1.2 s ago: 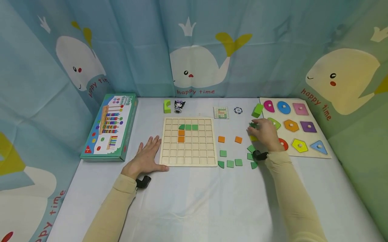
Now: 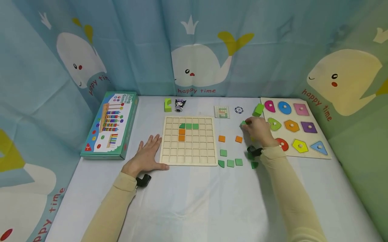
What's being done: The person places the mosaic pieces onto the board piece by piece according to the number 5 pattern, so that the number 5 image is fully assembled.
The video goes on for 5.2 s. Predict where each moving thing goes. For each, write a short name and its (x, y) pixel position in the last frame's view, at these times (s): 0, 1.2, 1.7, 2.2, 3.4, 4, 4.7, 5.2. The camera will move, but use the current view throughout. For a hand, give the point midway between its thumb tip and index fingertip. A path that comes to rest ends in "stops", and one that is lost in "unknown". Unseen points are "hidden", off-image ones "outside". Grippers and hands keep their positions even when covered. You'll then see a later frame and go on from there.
green square tile: (244, 123) (206, 124) (202, 126) stops
right hand: (253, 125) (214, 126) (210, 126) (209, 127) (219, 123) (227, 135) stops

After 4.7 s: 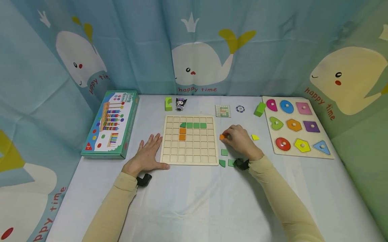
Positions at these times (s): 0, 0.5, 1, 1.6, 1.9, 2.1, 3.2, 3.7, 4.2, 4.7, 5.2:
orange square tile: (222, 137) (222, 136) (216, 133) (198, 133) (193, 135) (190, 136) stops
right hand: (230, 138) (229, 136) (224, 134) (206, 135) (201, 136) (198, 137) (196, 138) (214, 136) (239, 137) (249, 139) (247, 139)

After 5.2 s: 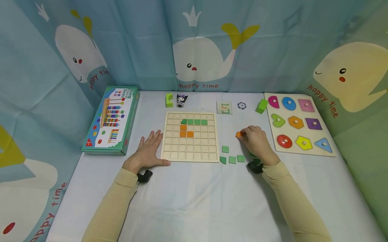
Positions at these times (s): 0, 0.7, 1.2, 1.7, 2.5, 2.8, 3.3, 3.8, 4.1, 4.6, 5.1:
orange square tile: (239, 134) (221, 132) (205, 132) (199, 133) stops
right hand: (248, 136) (230, 134) (213, 134) (207, 134) (205, 135) (206, 134) (230, 130) (254, 132) (263, 135) stops

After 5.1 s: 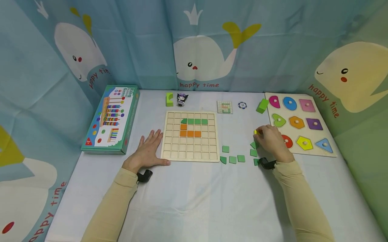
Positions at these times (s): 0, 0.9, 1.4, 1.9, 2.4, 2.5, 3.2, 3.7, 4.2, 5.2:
yellow quarter-circle tile: (256, 132) (218, 130) (205, 133) stops
green square tile: (253, 145) (253, 145) (253, 145) (253, 145) (253, 145) (253, 145) (254, 144) (254, 144) (254, 144) (233, 137)
right hand: (264, 134) (225, 132) (212, 135) (211, 135) (211, 134) (214, 133) (253, 135) (263, 144) (262, 145) (241, 139)

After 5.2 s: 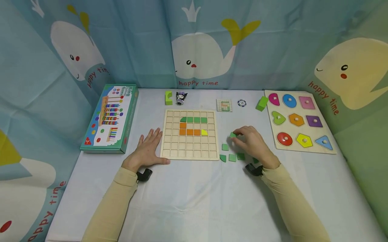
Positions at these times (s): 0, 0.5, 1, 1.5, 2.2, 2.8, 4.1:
green square tile: (233, 135) (211, 139) (205, 139) stops
right hand: (241, 137) (219, 140) (213, 140) (212, 140) (211, 141) (211, 141) (261, 150)

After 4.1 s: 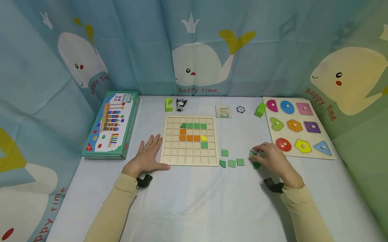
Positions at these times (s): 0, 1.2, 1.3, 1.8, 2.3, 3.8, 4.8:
green square tile: (252, 155) (249, 152) (248, 151) (235, 148) (216, 149) (205, 151) (204, 152)
right hand: (260, 155) (257, 153) (256, 152) (242, 150) (224, 151) (211, 153) (221, 150)

